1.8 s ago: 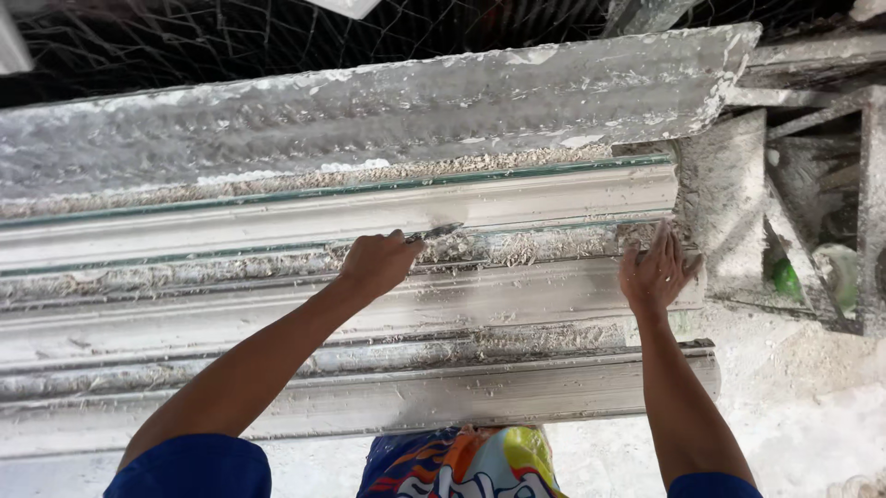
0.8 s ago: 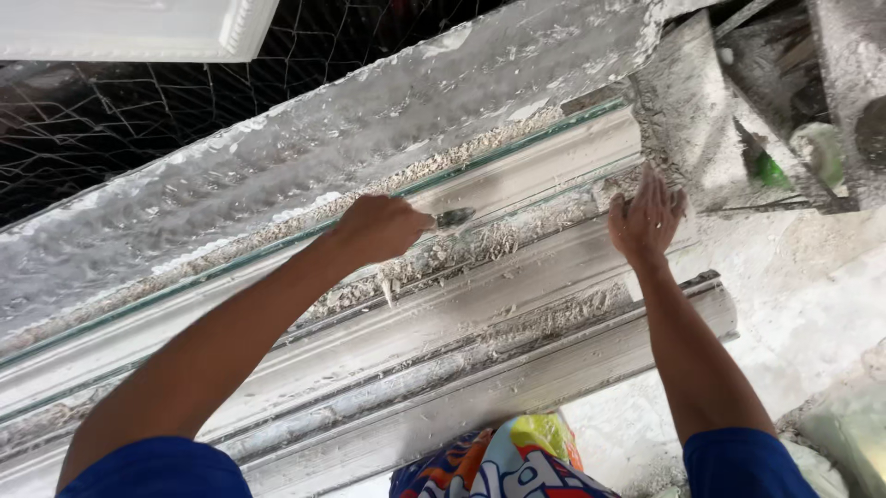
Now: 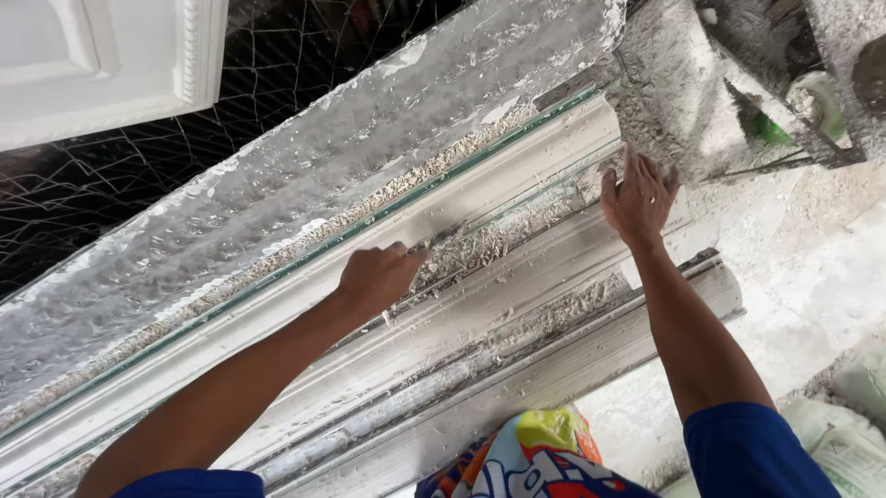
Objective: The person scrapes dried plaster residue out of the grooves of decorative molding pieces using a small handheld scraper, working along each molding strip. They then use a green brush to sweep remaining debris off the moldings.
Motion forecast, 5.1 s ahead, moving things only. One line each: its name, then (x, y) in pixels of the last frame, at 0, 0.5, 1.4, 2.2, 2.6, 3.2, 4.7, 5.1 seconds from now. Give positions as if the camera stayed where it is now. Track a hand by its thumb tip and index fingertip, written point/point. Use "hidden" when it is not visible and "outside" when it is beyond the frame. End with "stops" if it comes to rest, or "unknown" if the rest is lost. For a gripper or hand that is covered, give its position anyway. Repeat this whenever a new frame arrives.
small metal scraper: (425, 245) (415, 248) (510, 191) (563, 161) (524, 184) (607, 156) outside outside
left hand: (400, 268)/(419, 253) (410, 258)/(427, 247) (492, 213)/(499, 201) (544, 185)/(539, 188) (514, 201)/(517, 177) (594, 173)/(594, 168) outside outside
right hand: (608, 165)/(630, 132) (608, 162)/(630, 132) (599, 161)/(621, 134) (608, 153)/(621, 128) (610, 154)/(622, 127) (606, 164)/(610, 140) outside outside

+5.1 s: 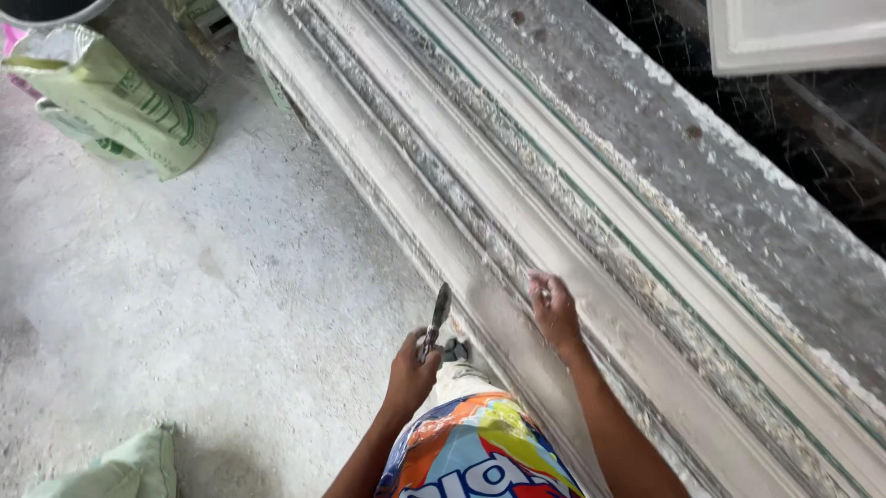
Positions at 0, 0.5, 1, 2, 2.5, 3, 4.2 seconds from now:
small metal scraper: (435, 322) (515, 156) (477, 116) (378, 10) (479, 121) (566, 221) (713, 380)
left hand: (437, 352)/(429, 332) (526, 161)/(503, 152) (488, 119)/(460, 100) (389, 0)/outside (464, 124)/(478, 122) (540, 215)/(550, 221) (691, 380)/(696, 381)
right hand: (532, 281)/(531, 272) (560, 173)/(585, 154) (570, 198)/(594, 183) (573, 200)/(599, 185) (571, 292)/(636, 331) (564, 280)/(632, 317) (706, 424)/(788, 475)

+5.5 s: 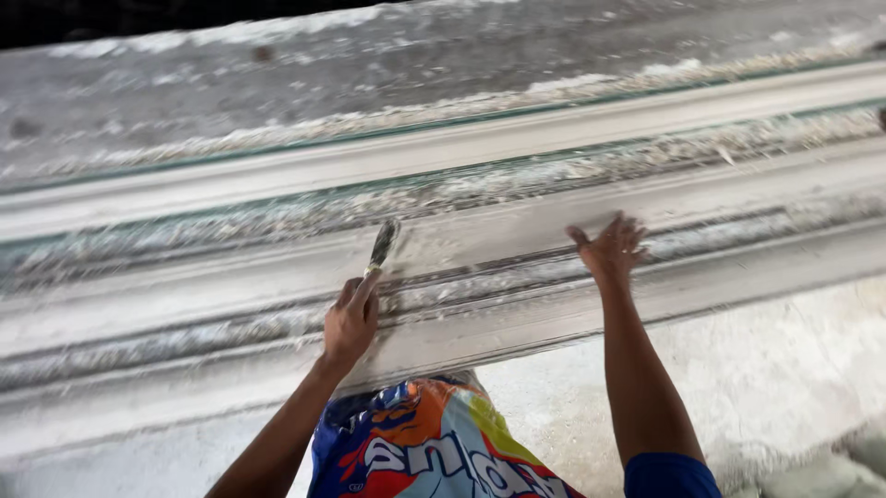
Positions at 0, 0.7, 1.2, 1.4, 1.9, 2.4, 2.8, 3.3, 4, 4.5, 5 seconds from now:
small metal scraper: (378, 259) (124, 459) (44, 414) outside (34, 398) outside outside (22, 379) outside outside outside
left hand: (374, 293)/(378, 269) (138, 484)/(115, 465) (30, 453)/(14, 443) outside (25, 399)/(24, 397) outside outside outside outside outside outside
right hand: (565, 226)/(623, 203) (255, 371)/(261, 368) (69, 434)/(55, 401) (17, 405)/(2, 381) (32, 411)/(51, 390) outside outside (2, 402)/(42, 369) outside outside (133, 395)/(162, 361)

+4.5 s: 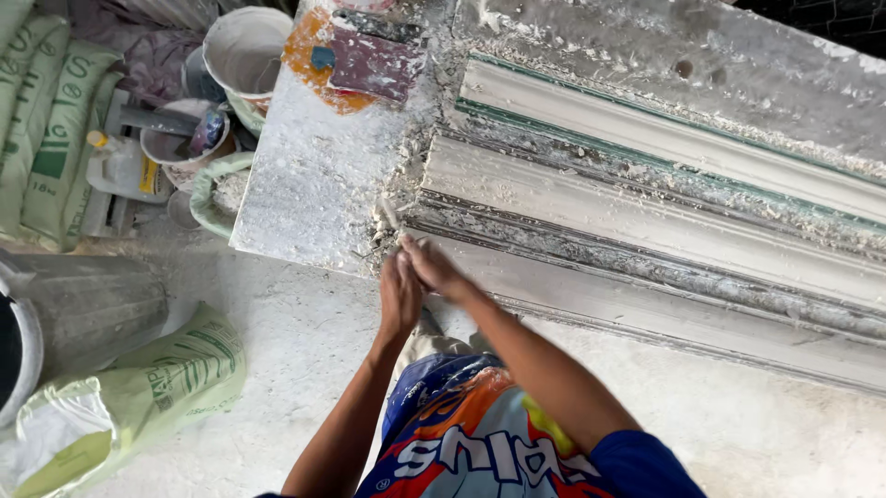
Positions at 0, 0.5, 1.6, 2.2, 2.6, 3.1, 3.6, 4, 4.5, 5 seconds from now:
small metal scraper: (400, 231) (431, 228) (666, 305) (537, 254) (517, 244) (701, 289) (644, 273) (665, 277) (772, 313) (621, 292)
left hand: (401, 261)/(411, 255) (413, 236)/(426, 220) (642, 309)/(642, 306) (521, 261)/(511, 255) (513, 248)/(502, 243) (700, 294)/(680, 284) (637, 278)/(627, 272) (659, 281)/(641, 275) (766, 319)/(749, 300) (593, 296)/(618, 289)
right hand: (394, 226)/(402, 269) (623, 308)/(657, 292) (640, 326)/(712, 331) (632, 327)/(700, 331) (669, 335)/(739, 345) (669, 329)/(738, 341) (663, 324)/(730, 335) (663, 325)/(729, 337) (671, 334)/(727, 342) (711, 338)/(774, 352)

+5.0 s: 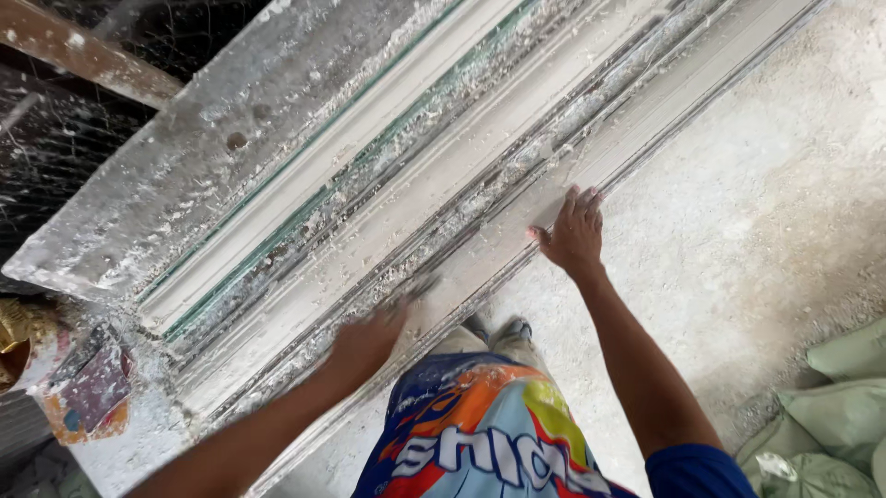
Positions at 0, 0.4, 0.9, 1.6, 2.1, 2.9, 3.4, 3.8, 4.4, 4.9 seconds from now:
small metal scraper: (410, 295) (562, 156) (461, 229) (432, 248) (610, 95) (647, 65) (610, 99) (679, 42) outside (541, 147)
left hand: (390, 328)/(406, 295) (548, 169)/(549, 165) (453, 245)/(444, 231) (434, 262)/(422, 233) (598, 109)/(594, 107) (640, 57)/(623, 84) (600, 115)/(601, 91) (654, 65)/(670, 34) outside (548, 153)/(530, 149)
right hand: (526, 225)/(577, 178) (534, 230)/(581, 180) (534, 236)/(572, 192) (645, 117)/(709, 50) (656, 122)/(712, 54) (662, 114)/(719, 44) (651, 128)/(695, 81) (764, 39)/(766, 37) (767, 21)/outside (758, 29)/outside

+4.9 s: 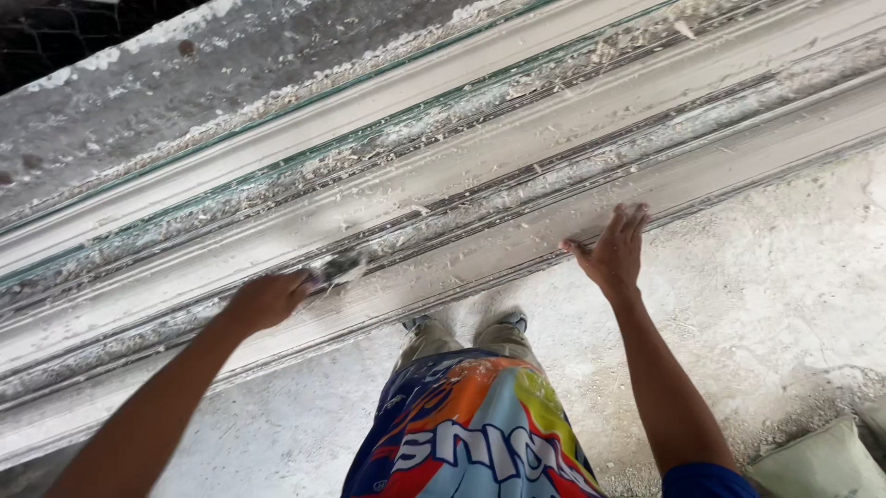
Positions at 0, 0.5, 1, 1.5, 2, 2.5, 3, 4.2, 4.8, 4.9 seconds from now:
small metal scraper: (323, 275) (487, 208) (568, 175) (453, 240) (719, 140) (569, 207) (636, 171) (647, 145) (665, 150) (731, 124)
left hand: (318, 286)/(319, 270) (479, 216)/(470, 219) (556, 187)/(550, 186) (422, 259)/(443, 238) (687, 151)/(677, 159) (548, 231)/(560, 218) (619, 182)/(638, 170) (651, 152)/(636, 142) (659, 159)/(656, 150) (721, 138)/(713, 137)
right hand: (558, 242)/(625, 199) (563, 240)/(625, 198) (557, 240)/(619, 199) (554, 244)/(612, 206) (568, 253)/(613, 212) (677, 189)/(759, 153) (689, 204)/(751, 167) (804, 138)/(874, 81) (818, 131)/outside (820, 127)/outside

